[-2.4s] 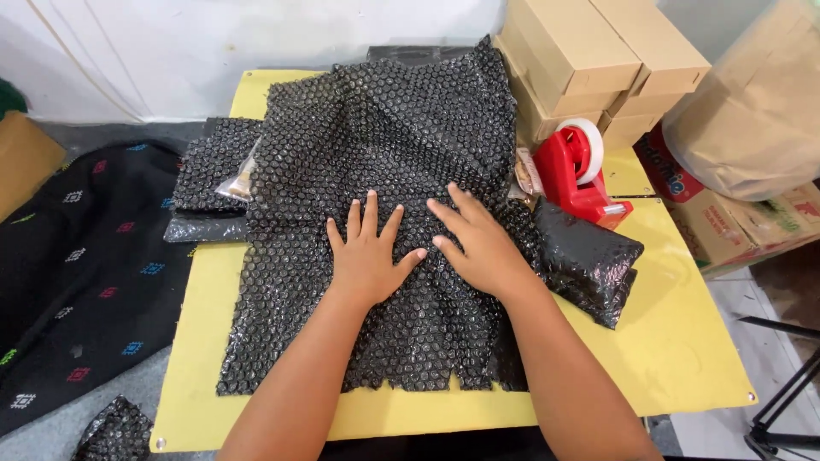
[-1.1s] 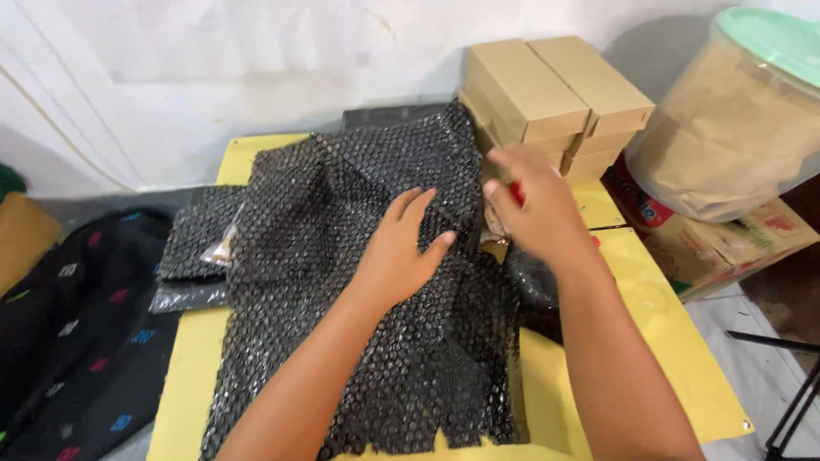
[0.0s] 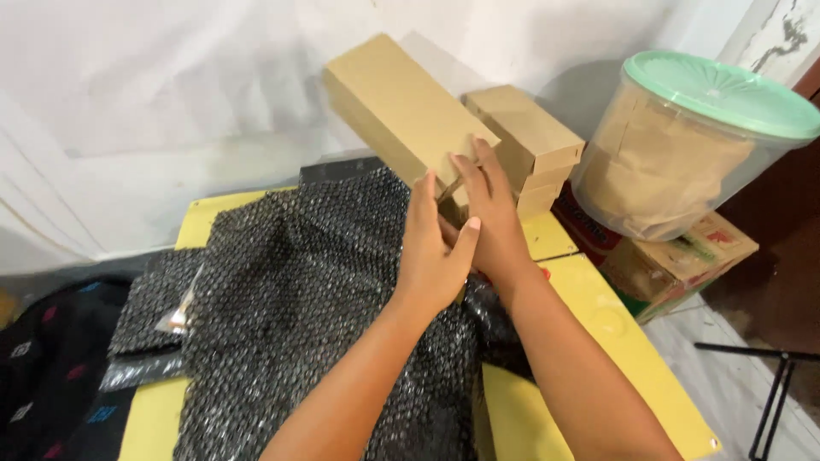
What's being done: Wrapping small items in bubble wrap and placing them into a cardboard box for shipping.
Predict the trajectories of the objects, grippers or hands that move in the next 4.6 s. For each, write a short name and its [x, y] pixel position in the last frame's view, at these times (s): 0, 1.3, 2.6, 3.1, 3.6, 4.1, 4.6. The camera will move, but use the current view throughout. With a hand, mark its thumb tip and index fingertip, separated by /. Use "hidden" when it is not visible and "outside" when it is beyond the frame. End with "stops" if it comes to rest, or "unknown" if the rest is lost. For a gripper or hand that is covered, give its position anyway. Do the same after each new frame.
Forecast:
brown cardboard box with hinged lid: [407, 118] [354, 280] [349, 263] [359, 280] [353, 277] stops
black plastic-wrapped packet: [487, 307] [487, 307] [487, 307] [487, 307] [487, 307] [487, 307] [521, 330]
left hand: [475, 213]/[426, 166] [257, 313]/[223, 286] [259, 344]/[226, 291] [262, 336]/[234, 291] [282, 330]/[246, 294] [474, 329]/[474, 280] [516, 303]/[493, 264]
right hand: [433, 210]/[459, 154] [437, 264]/[438, 229] [391, 229]/[416, 164] [381, 262]/[378, 241] [424, 240]/[420, 216] [550, 267]/[552, 271] [555, 275]/[578, 274]

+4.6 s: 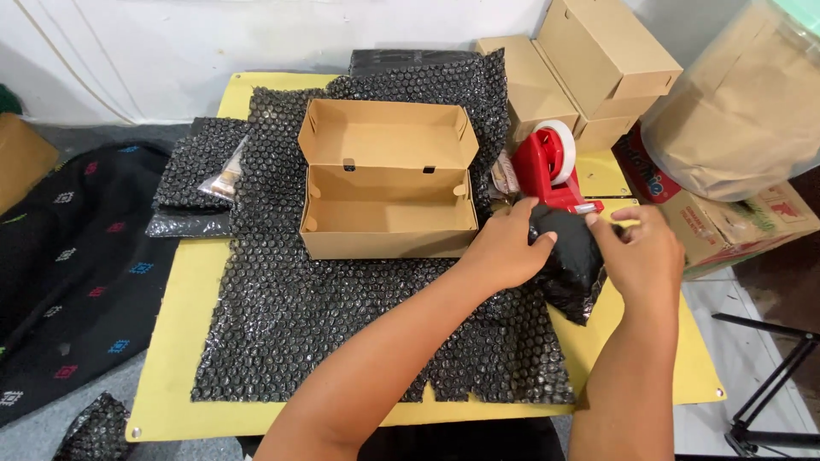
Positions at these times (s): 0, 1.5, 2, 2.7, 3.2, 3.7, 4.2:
brown cardboard box with hinged lid: [388, 190] [388, 190] [368, 184] [358, 191] [355, 190] [357, 190] [350, 198]
black plastic-wrapped packet: [564, 247] [324, 173] [316, 200] [300, 220] [310, 230] stops
left hand: [552, 234]/[533, 198] [297, 147]/[289, 135] [279, 196]/[283, 181] [288, 179]/[285, 202] [260, 171]/[262, 194] [269, 171]/[268, 194] [290, 169]/[284, 156]
right hand: [593, 218]/[614, 222] [410, 169]/[427, 144] [390, 185]/[408, 173] [379, 218]/[376, 216] [422, 177]/[428, 163] [444, 198]/[452, 165] [499, 198]/[499, 190]

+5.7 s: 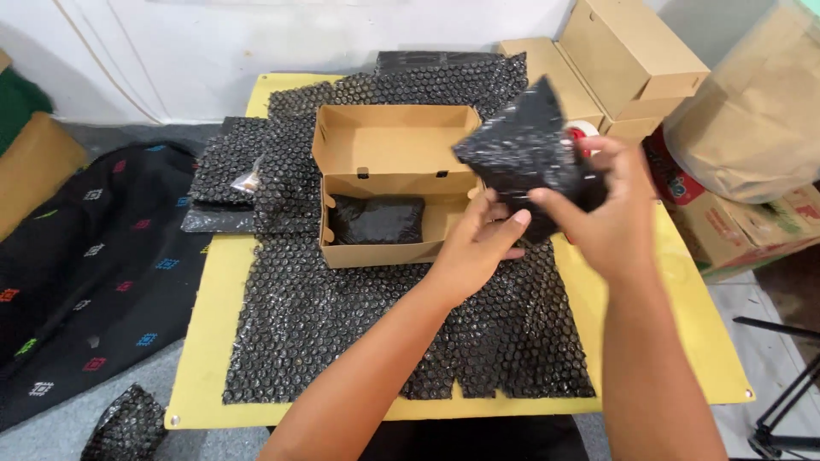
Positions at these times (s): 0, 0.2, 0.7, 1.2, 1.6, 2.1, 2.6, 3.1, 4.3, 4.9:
black plastic-wrapped packet: [532, 160] [468, 157] [447, 153] [428, 164] [428, 181] [413, 208] [427, 217] [432, 215] [421, 220] [419, 220]
left hand: [523, 216]/[521, 195] [472, 198]/[468, 173] [393, 169]/[383, 146] [404, 189]/[373, 147] [409, 171]/[416, 138] [403, 214]/[378, 191] [394, 216]/[381, 229] [385, 214]/[384, 208] [378, 243]/[375, 207] [386, 228]/[382, 210]
right hand: [538, 192]/[583, 148] [499, 191]/[523, 154] [477, 149]/[496, 135] [462, 164]/[475, 147] [435, 166]/[453, 99] [476, 187]/[468, 176] [474, 199]/[470, 187] [479, 195]/[473, 185] [437, 239]/[412, 201] [446, 235]/[406, 195]

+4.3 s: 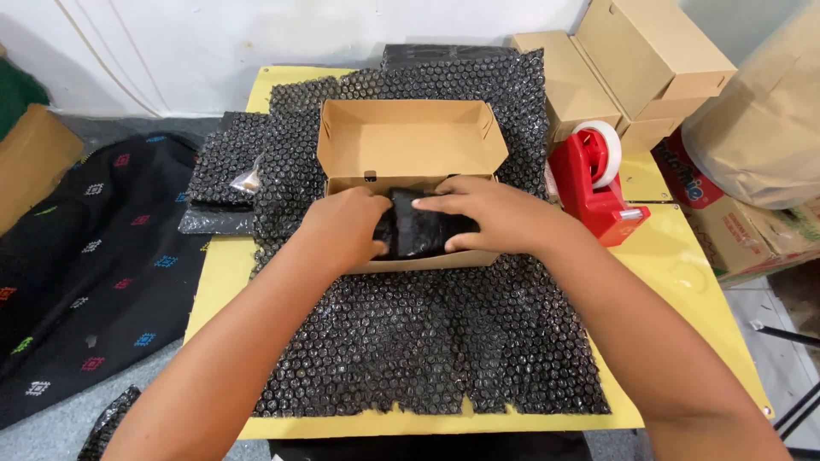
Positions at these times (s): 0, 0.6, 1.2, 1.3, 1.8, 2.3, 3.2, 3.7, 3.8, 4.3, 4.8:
left hand: [382, 249]/[379, 210] [391, 234]/[386, 213] [394, 243]/[387, 222] [393, 242]/[387, 222] [395, 246]/[384, 225] [348, 193]/[354, 172] [379, 244]/[366, 230] [371, 247]/[352, 233] [372, 247]/[353, 233] [371, 241]/[352, 233] [372, 238]/[353, 234]
right hand: [446, 247]/[420, 205] [455, 241]/[413, 198] [454, 234]/[439, 208] [460, 229]/[452, 219] [447, 235]/[435, 225] [482, 178]/[480, 177] [416, 250]/[403, 222] [423, 248]/[407, 225] [417, 250]/[401, 223] [412, 260]/[399, 224] [415, 259]/[403, 227]

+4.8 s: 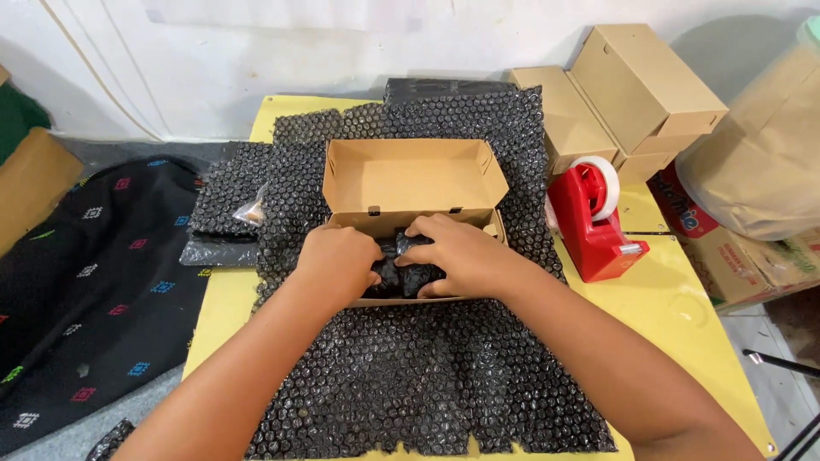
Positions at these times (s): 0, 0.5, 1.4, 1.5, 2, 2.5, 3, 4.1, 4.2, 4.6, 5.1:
brown cardboard box with hinged lid: [414, 224] [414, 224] [415, 229] [414, 224] [419, 230] [421, 240] [420, 256] stops
black plastic-wrapped packet: [423, 265] [423, 265] [438, 258] [438, 258] [438, 258] [438, 258] hidden hidden hidden hidden hidden
left hand: [377, 275]/[358, 271] [376, 276]/[359, 269] [325, 183]/[309, 178] [320, 195]/[322, 192] [317, 220]/[315, 204] [316, 231]/[321, 220] [298, 249]/[300, 235] [362, 288]/[354, 254] [362, 288]/[348, 250] [356, 298]/[298, 240] [350, 298]/[291, 237]
right hand: [420, 297]/[408, 264] [421, 299]/[409, 264] [490, 188]/[494, 192] [499, 190]/[494, 188] [505, 214]/[504, 190] [508, 218]/[505, 193] [522, 237]/[513, 217] [494, 279]/[489, 234] [496, 275]/[493, 229] [497, 279]/[491, 233] [496, 283]/[488, 239]

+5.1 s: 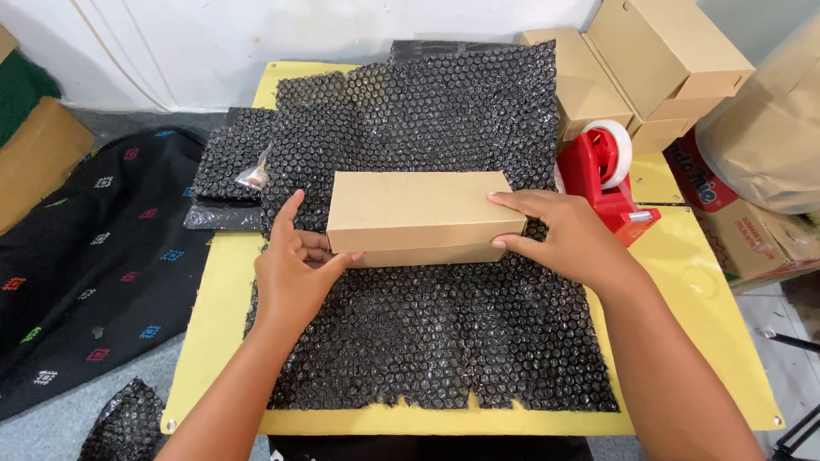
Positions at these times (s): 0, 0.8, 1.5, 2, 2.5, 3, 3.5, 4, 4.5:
large black bubble wrap sheet: [418, 273] [418, 273] [418, 273] [418, 273] [418, 273] [422, 270] [421, 266] [427, 167] [414, 164]
left hand: [351, 256]/[291, 195] [335, 260]/[323, 212] [346, 221]/[336, 180] [373, 232]/[357, 189] [380, 277]/[371, 282] [375, 338]/[374, 333] [371, 259]/[369, 249] [345, 294]/[346, 217] [298, 182]/[304, 170]
right hand: [499, 243]/[491, 199] [501, 246]/[493, 207] [502, 228]/[498, 188] [484, 233]/[476, 193] [503, 208]/[505, 214] [468, 339]/[473, 317] [546, 303]/[524, 275] [559, 186]/[560, 179] [541, 184]/[552, 147]

